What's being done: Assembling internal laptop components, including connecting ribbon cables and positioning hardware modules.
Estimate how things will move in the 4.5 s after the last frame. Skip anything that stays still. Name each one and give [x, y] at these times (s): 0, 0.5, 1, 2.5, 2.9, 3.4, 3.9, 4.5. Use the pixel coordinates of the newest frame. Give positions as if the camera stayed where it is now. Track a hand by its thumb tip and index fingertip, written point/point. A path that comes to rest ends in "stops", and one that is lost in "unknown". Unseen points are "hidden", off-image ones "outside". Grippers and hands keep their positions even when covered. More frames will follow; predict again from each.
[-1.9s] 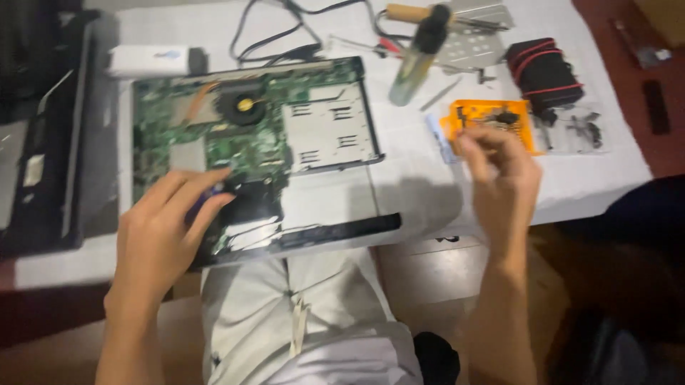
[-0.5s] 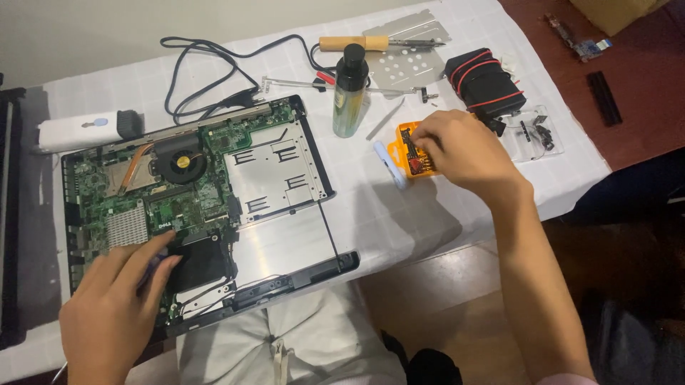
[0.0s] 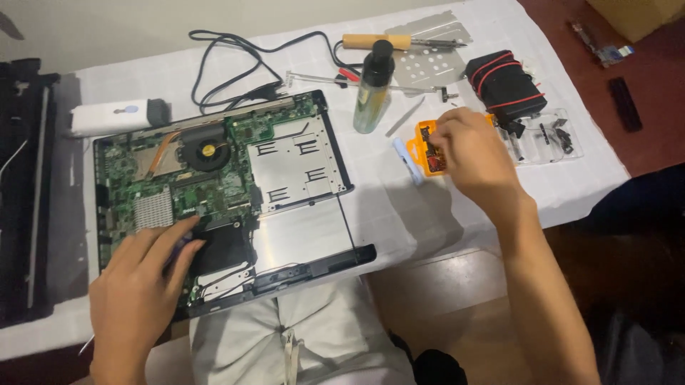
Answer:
blue-handled screwdriver: [177, 250] [150, 282] [145, 328] [109, 281] [145, 282] [154, 291] stops
left hand: [196, 242]/[193, 220] [187, 269]/[171, 246] [146, 312]/[165, 293] [88, 302]/[67, 287] [69, 304]/[32, 290] [83, 302]/[54, 294] [70, 305]/[36, 296] [74, 300]/[28, 293]
right hand: [444, 136]/[436, 144] [339, 183]/[335, 187] [197, 282]/[200, 306] [136, 277]/[132, 249] [105, 279]/[84, 262] [112, 284]/[104, 263] [114, 278]/[97, 259] [106, 276]/[103, 255]

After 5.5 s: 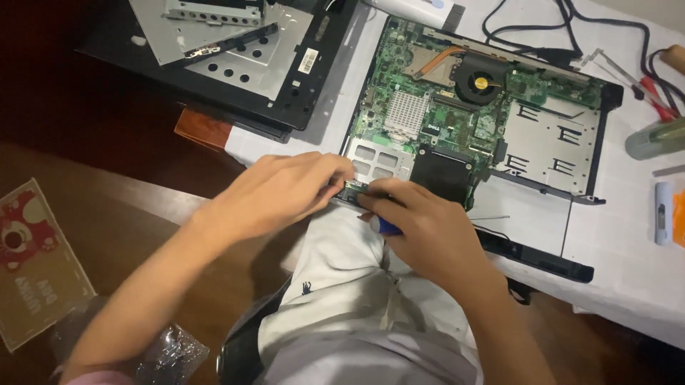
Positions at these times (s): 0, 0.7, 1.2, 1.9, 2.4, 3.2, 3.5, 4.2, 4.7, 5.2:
blue-handled screwdriver: [387, 225] [389, 227] [388, 226] [437, 183] [333, 110] [345, 104] [345, 116] [338, 150] [345, 158] [345, 142]
left hand: [332, 186]/[337, 174] [322, 187]/[342, 185] [318, 188]/[342, 182] [356, 216]/[372, 180] [332, 179]/[335, 182] [334, 177]/[334, 178] [349, 194]/[331, 176] [350, 199]/[343, 153] [352, 180]/[374, 161] [357, 171]/[358, 135]
right hand: [397, 218]/[363, 203] [385, 218]/[361, 202] [386, 225]/[374, 210] [366, 185]/[379, 177] [311, 100]/[305, 105] [320, 101]/[316, 99] [316, 117]/[317, 91] [321, 172]/[344, 131] [309, 168]/[312, 135] [307, 154]/[354, 124]

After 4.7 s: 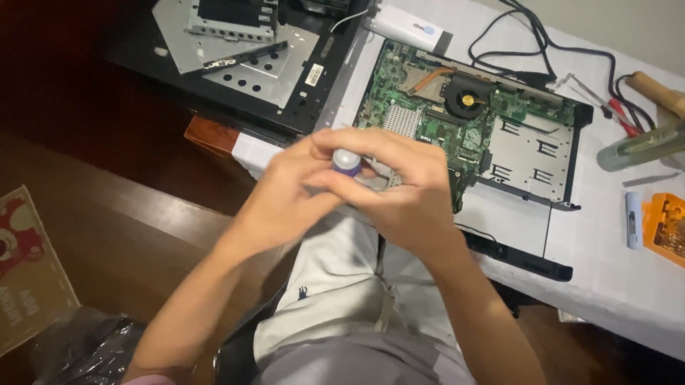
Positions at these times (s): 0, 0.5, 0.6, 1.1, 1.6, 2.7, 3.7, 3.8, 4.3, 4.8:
blue-handled screwdriver: [346, 165] [345, 151] [350, 142] [348, 151] [347, 159] [349, 159] [550, 264] [548, 265] [668, 202] [589, 112]
left hand: [349, 188]/[369, 171] [354, 180]/[356, 148] [350, 179]/[358, 138] [343, 176]/[342, 168] [347, 186]/[348, 169] [343, 182]/[309, 189] [373, 222]/[384, 202] [371, 223]/[383, 204] [424, 212]/[420, 205] [460, 167]/[485, 176]
right hand: [314, 173]/[318, 144] [312, 161]/[354, 135] [335, 153]/[315, 114] [329, 164]/[308, 123] [345, 173]/[334, 136] [340, 173]/[354, 147] [509, 267]/[512, 248] [507, 267]/[511, 254] [608, 181]/[599, 199] [642, 52]/[566, 61]

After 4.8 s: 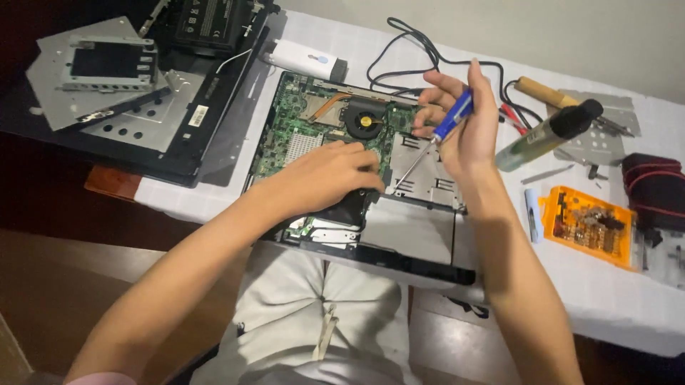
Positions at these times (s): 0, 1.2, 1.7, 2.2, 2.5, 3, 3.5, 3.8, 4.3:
blue-handled screwdriver: [449, 121] [372, 183] [349, 211] [347, 221] [349, 220] [349, 217] stops
left hand: [357, 182]/[380, 189] [257, 177]/[268, 159] [256, 164]/[269, 158] [262, 171]/[269, 157] [238, 183]/[247, 182] [247, 171]/[269, 167] [261, 170]/[266, 155] [263, 161]/[265, 157] [262, 162]/[264, 157]
right hand: [474, 65]/[422, 78] [345, 207]/[332, 205] [321, 232]/[309, 218] [322, 244]/[303, 220] [322, 243]/[306, 222] [324, 240]/[305, 218] [325, 238]/[326, 227] stops

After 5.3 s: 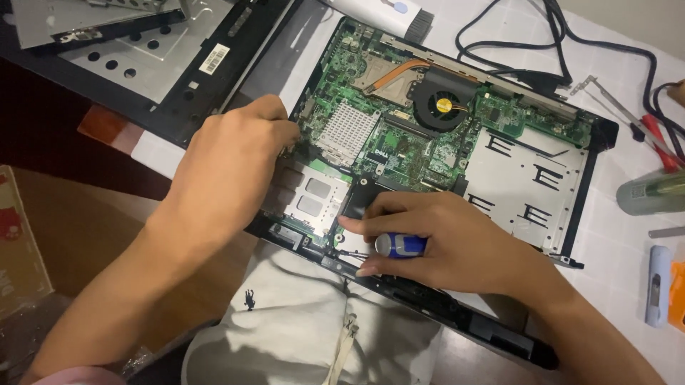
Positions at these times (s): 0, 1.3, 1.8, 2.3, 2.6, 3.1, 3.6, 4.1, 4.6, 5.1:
left hand: [262, 164]/[260, 169] [276, 141]/[283, 109] [283, 144]/[287, 109] [282, 146]/[284, 108] [279, 147]/[285, 105] [321, 143]/[325, 126] [329, 159]/[338, 144] [323, 156]/[334, 145] [316, 149]/[337, 138] [309, 149]/[350, 146]
right hand: [363, 272]/[337, 230] [361, 271]/[341, 239] [362, 270]/[370, 254] [362, 269]/[341, 232] [359, 269]/[340, 233] [362, 273]/[341, 235] [359, 262]/[343, 226] stops

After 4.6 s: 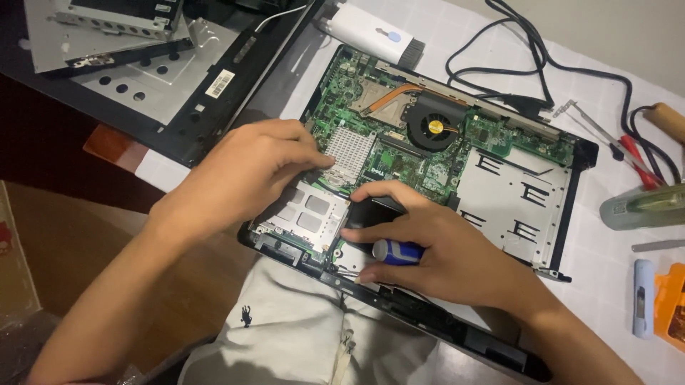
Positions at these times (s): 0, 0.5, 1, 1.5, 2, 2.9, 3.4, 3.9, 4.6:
blue-handled screwdriver: [398, 252] [397, 253] [541, 200] [587, 154] [577, 163] [585, 145] [586, 148] [588, 151] [591, 154]
left hand: [314, 170]/[334, 160] [307, 170]/[347, 167] [313, 168]/[339, 172] [296, 168]/[349, 157] [317, 168]/[346, 175] [306, 170]/[346, 162] [305, 174]/[354, 158] [384, 294]/[397, 284] [375, 307]/[390, 317]
right hand: [360, 280]/[339, 244] [361, 282]/[340, 246] [537, 111]/[462, 135] outside/[576, 93] outside/[567, 103] [580, 107]/[512, 122] [582, 109]/[512, 124] [582, 118]/[514, 129] [580, 124]/[516, 132]

